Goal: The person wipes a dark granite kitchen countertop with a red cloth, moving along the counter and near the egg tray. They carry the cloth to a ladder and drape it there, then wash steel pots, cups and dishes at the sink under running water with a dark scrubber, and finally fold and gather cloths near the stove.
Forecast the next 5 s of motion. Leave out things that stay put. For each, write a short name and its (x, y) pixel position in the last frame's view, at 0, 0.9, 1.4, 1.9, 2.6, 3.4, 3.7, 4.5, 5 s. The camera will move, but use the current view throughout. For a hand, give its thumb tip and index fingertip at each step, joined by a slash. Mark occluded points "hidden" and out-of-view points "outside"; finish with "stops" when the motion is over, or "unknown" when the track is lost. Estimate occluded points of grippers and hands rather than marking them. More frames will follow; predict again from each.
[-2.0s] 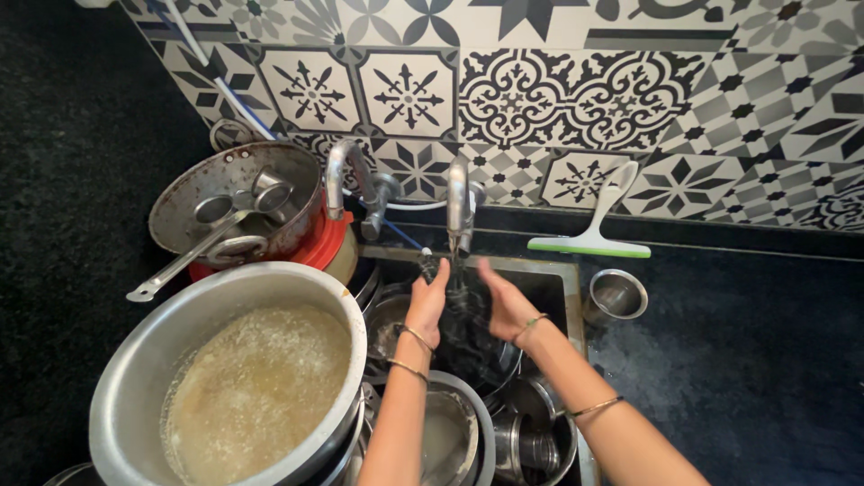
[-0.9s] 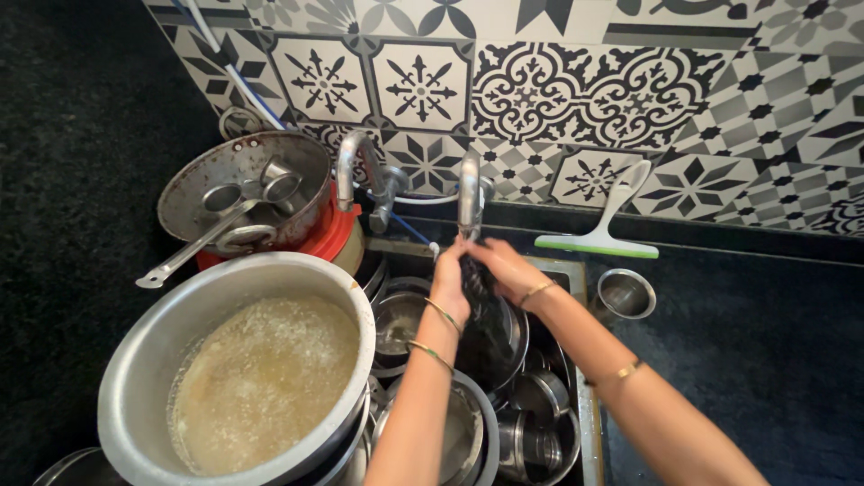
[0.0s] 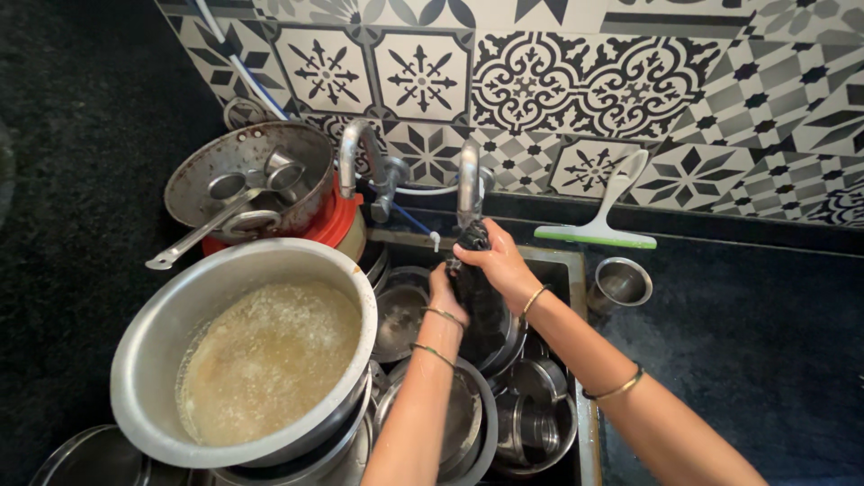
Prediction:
dark green plaid cloth: (475, 277) (481, 281) (476, 288) (474, 275) (471, 256) (473, 277) (467, 304) (479, 299) (443, 267)
left hand: (452, 257)/(471, 260) (458, 242)/(472, 249) (465, 230)/(460, 240) (438, 249)/(445, 267) (450, 241)/(483, 270) (441, 251)/(447, 251) (436, 257)/(431, 271) (463, 227)/(485, 241) (403, 255)/(455, 266)
right hand: (459, 251)/(465, 241) (476, 309)/(481, 289) (478, 236)/(475, 230) (440, 252)/(449, 259) (472, 259)/(479, 229) (502, 238)/(489, 244) (471, 253)/(478, 235) (482, 249)/(465, 257) (450, 258)/(448, 238)

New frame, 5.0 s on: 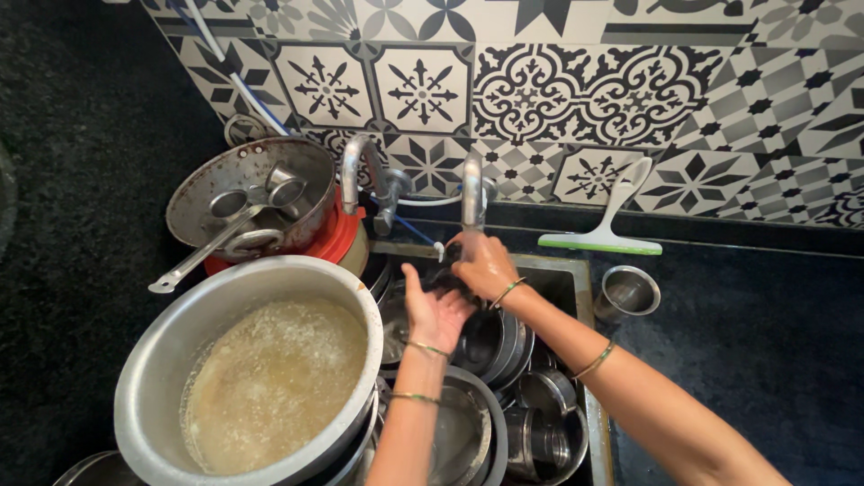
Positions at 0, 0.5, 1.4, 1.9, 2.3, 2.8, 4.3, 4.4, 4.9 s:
dark green plaid cloth: (447, 277) (483, 301) (466, 310) (508, 302) (499, 331) (495, 328) (473, 322) (469, 321) (491, 322)
left hand: (407, 265)/(459, 274) (477, 276)/(490, 276) (455, 259)/(465, 269) (469, 275)/(502, 274) (510, 315)/(512, 315) (521, 328)/(514, 323) (509, 331)/(504, 334) (498, 319)/(492, 328) (483, 317)/(472, 321)
right hand: (454, 267)/(452, 247) (502, 299)/(491, 284) (443, 241)/(471, 235) (550, 298)/(495, 293) (494, 288)/(487, 284) (458, 290)/(473, 294) (459, 308)/(468, 314) (451, 306)/(457, 305) (446, 281)/(468, 283)

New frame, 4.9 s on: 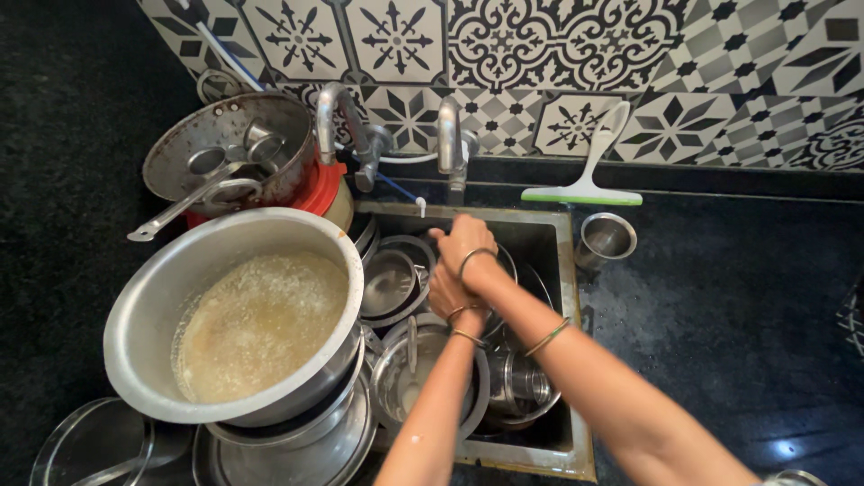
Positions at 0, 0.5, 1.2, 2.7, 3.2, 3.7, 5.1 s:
dark green plaid cloth: (476, 263) (508, 253) (489, 304) (497, 273) (505, 309) (448, 276) (517, 298)
left hand: (471, 266)/(460, 270) (483, 244)/(529, 272) (517, 312)/(511, 317) (470, 280)/(506, 286) (534, 340)/(527, 339) (481, 283)/(473, 295) (511, 299)/(527, 309)
right hand: (434, 231)/(455, 233) (521, 220)/(469, 196) (432, 257)/(463, 276) (545, 225)/(530, 230) (453, 277)/(492, 285) (431, 265)/(438, 263) (537, 220)/(557, 254)

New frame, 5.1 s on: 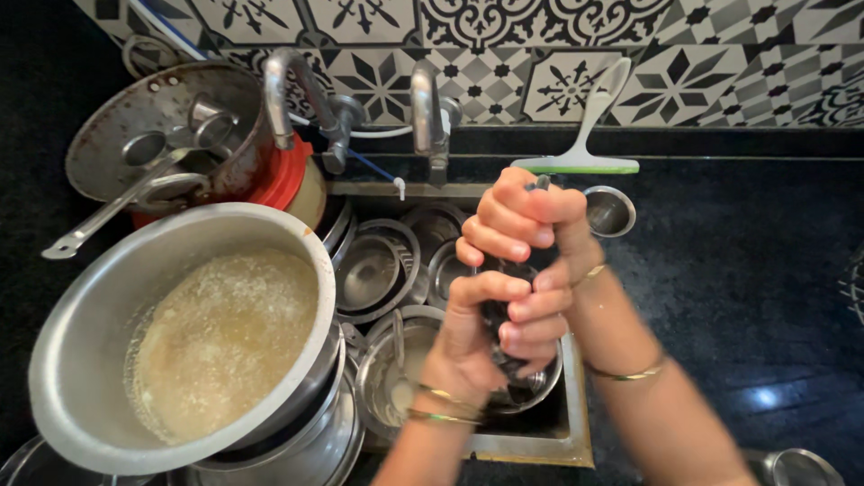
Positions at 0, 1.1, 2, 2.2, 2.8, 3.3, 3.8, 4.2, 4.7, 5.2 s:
dark green plaid cloth: (516, 277) hidden (458, 248) (486, 243) outside outside outside outside outside outside
left hand: (509, 278)/(527, 286) (470, 247)/(463, 263) (439, 244)/(433, 233) (475, 275)/(452, 234) outside outside outside outside outside outside
right hand: (538, 188)/(559, 225) (411, 204)/(430, 220) (511, 308)/(494, 304) (514, 315)/(511, 260) outside outside outside outside outside outside

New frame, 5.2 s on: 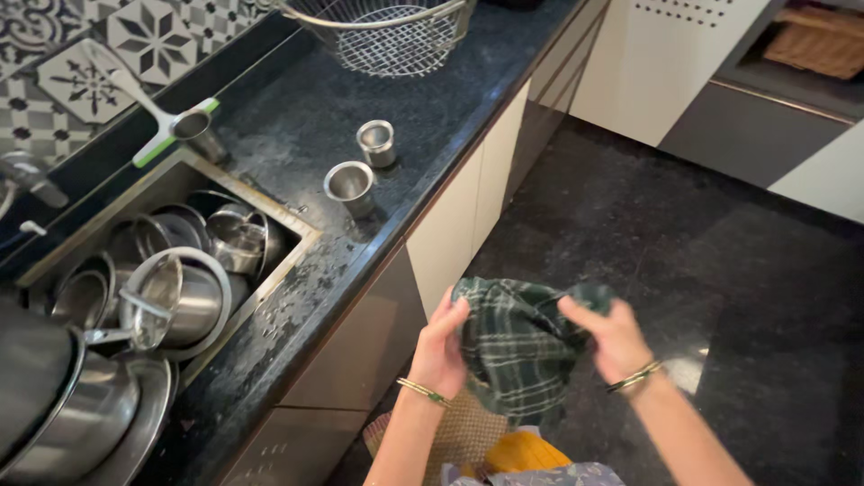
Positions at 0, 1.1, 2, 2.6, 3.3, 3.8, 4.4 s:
dark green plaid cloth: (520, 344) (779, 179) (766, 125) (758, 12) outside outside outside
left hand: (472, 308)/(476, 291) (655, 108)/(696, 140) (679, 67)/(675, 75) outside outside outside outside
right hand: (566, 306)/(566, 303) outside/(829, 143) (858, 142)/(839, 138) outside outside outside (730, 2)/(706, 10)

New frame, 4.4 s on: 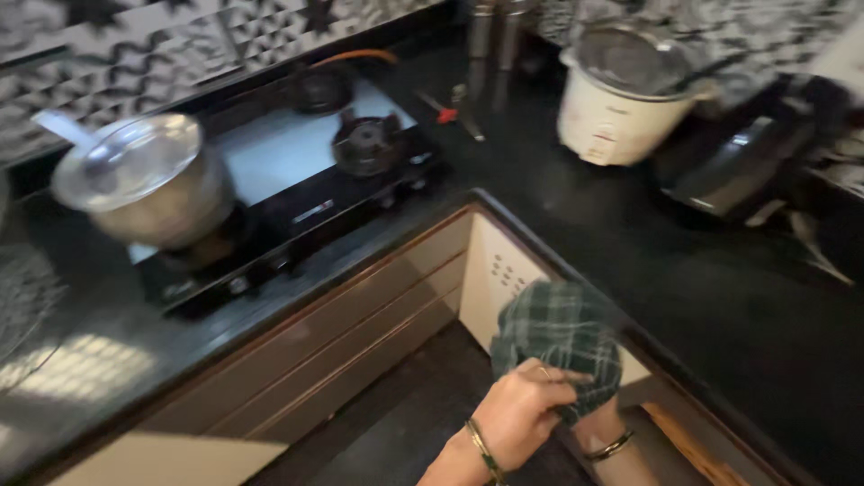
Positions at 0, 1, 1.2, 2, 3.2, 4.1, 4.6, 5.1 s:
dark green plaid cloth: (556, 342) outside outside hidden hidden hidden hidden hidden
left hand: (552, 422)/(568, 407) outside outside outside unknown
right hand: (578, 354)/(549, 343) outside outside unknown

